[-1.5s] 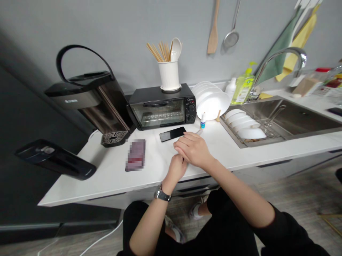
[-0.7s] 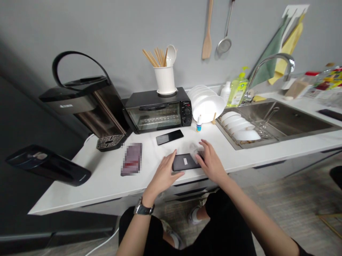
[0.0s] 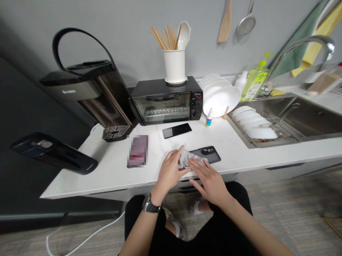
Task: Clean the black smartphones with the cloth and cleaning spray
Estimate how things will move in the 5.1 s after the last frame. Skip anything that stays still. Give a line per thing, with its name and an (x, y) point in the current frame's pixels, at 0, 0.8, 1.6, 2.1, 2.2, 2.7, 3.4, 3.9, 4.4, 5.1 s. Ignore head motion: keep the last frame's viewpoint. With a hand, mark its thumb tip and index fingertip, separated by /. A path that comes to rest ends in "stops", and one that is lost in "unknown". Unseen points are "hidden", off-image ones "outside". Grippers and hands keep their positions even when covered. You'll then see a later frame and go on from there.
dark gray smartphone case with black rim: (202, 156) (201, 157) (199, 154) (194, 157) (202, 154) (196, 156) (199, 156) (200, 154) (197, 155) (197, 156)
light gray cleaning cloth: (188, 159) (189, 160) (184, 165) (199, 149) (189, 153) (208, 150) (193, 157) (186, 152) (207, 147) (208, 148)
right hand: (192, 179)/(188, 163) (192, 178)/(187, 163) (184, 179)/(182, 163) (195, 158)/(200, 145) (184, 164)/(190, 148) (207, 165)/(210, 148) (197, 179)/(192, 161) (177, 177)/(181, 156) (205, 161)/(207, 146) (206, 162)/(209, 147)

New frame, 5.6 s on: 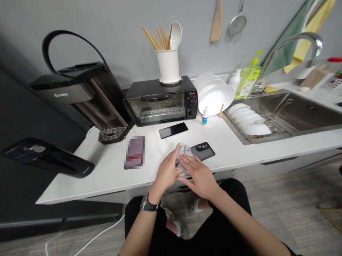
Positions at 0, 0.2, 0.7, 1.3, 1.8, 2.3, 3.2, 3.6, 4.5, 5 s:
dark gray smartphone case with black rim: (199, 153) (193, 155) (191, 157) (192, 155) (196, 154) (199, 153) (191, 156) (194, 154) (193, 149) (188, 153)
light gray cleaning cloth: (185, 155) (201, 144) (196, 147) (193, 149) (195, 156) (185, 156) (197, 149) (206, 145) (224, 147) (204, 137)
left hand: (182, 167)/(179, 143) (186, 167)/(179, 143) (187, 167)/(181, 143) (188, 167)/(181, 143) (187, 167)/(182, 144) (184, 165)/(183, 145) (187, 166)/(183, 145) (187, 167)/(182, 145) (181, 156)/(181, 156) (183, 165)/(178, 148)
right hand: (179, 177)/(180, 158) (199, 158)/(201, 144) (194, 161)/(197, 145) (193, 161)/(194, 147) (195, 170)/(195, 152) (180, 176)/(180, 157) (188, 169)/(192, 150) (202, 158)/(204, 144) (229, 147)/(226, 142) (205, 144)/(203, 137)

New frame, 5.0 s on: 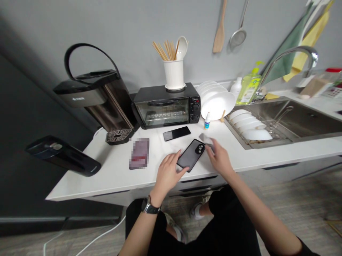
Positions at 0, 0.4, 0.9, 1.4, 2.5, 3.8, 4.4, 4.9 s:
dark gray smartphone case with black rim: (191, 155) (192, 158) (199, 154) (197, 157) (196, 158) (196, 156) (200, 152) (195, 156)
light gray cleaning cloth: (206, 140) (194, 157) (188, 158) (195, 155) (204, 148) (197, 151) (189, 157) (203, 147)
left hand: (186, 167)/(182, 150) (191, 172)/(184, 150) (187, 171)/(182, 146) (189, 170)/(185, 147) stops
right hand: (207, 147)/(206, 140) (197, 168)/(192, 158) (183, 171)/(183, 159) (195, 169)/(193, 157) (198, 162)/(198, 153) (191, 162)/(192, 151) (193, 166)/(190, 157) (197, 164)/(198, 153)

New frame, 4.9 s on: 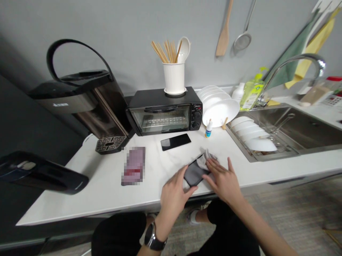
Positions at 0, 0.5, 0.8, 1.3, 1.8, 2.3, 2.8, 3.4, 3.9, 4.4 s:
dark gray smartphone case with black rim: (197, 171) (202, 167) (202, 168) (202, 170) (198, 172) (203, 168) (204, 170) (204, 169) (204, 169) (200, 162)
light gray cleaning cloth: (207, 161) (193, 176) (192, 177) (197, 169) (207, 158) (195, 179) (188, 184) (224, 159) (210, 173) (205, 171)
left hand: (193, 186)/(187, 166) (192, 186)/(187, 166) (192, 186)/(187, 166) (193, 187)/(188, 167) (193, 187)/(188, 169) (193, 188)/(188, 168) (190, 189)/(183, 164) (200, 187)/(192, 166) (178, 150)/(172, 139) (169, 152)/(171, 146)
right hand: (200, 181)/(200, 167) (193, 185)/(192, 171) (192, 187)/(190, 172) (195, 188)/(193, 171) (199, 182)/(198, 167) (205, 190)/(195, 183) (194, 190)/(188, 176) (225, 162)/(220, 160) (206, 177)/(205, 169) (204, 177)/(199, 168)

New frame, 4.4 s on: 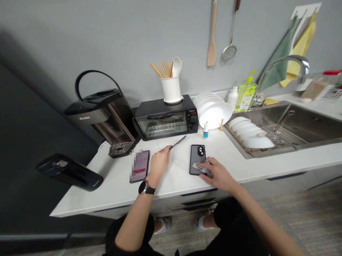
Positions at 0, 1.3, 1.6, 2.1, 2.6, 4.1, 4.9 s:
dark gray smartphone case with black rim: (197, 159) (185, 145) stops
black smartphone with white back label: (176, 144) (194, 171) (193, 172) (189, 171) (189, 172) (190, 172) (199, 175)
light gray cleaning cloth: (201, 168) (217, 162) (222, 153) (192, 162) (199, 175) (194, 165) (183, 179)
left hand: (169, 152)/(171, 146) (189, 184)/(186, 162) (185, 184)/(183, 162) (185, 188)/(180, 161) (187, 189)/(180, 161) (185, 186)/(181, 161) (178, 187)/(182, 161)
right hand: (201, 173)/(196, 165) (209, 161)/(213, 160) (218, 156)/(219, 149) (189, 177)/(188, 164) (198, 188)/(196, 169) (185, 179)/(188, 163) (182, 199)/(178, 179)

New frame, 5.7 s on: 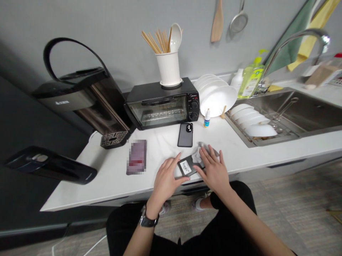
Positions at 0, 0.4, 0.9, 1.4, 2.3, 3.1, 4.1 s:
black smartphone with white back label: (192, 164) (198, 160) (194, 161) (198, 157) (193, 163) stops
light gray cleaning cloth: (200, 154) (184, 168) (204, 154) (185, 163) (198, 152) (203, 150) (204, 158)
right hand: (194, 167)/(197, 150) (183, 190)/(180, 171) (203, 166)/(205, 151) (184, 177)/(185, 160) (193, 165)/(195, 150) (202, 160)/(203, 146) (206, 167)/(204, 153)

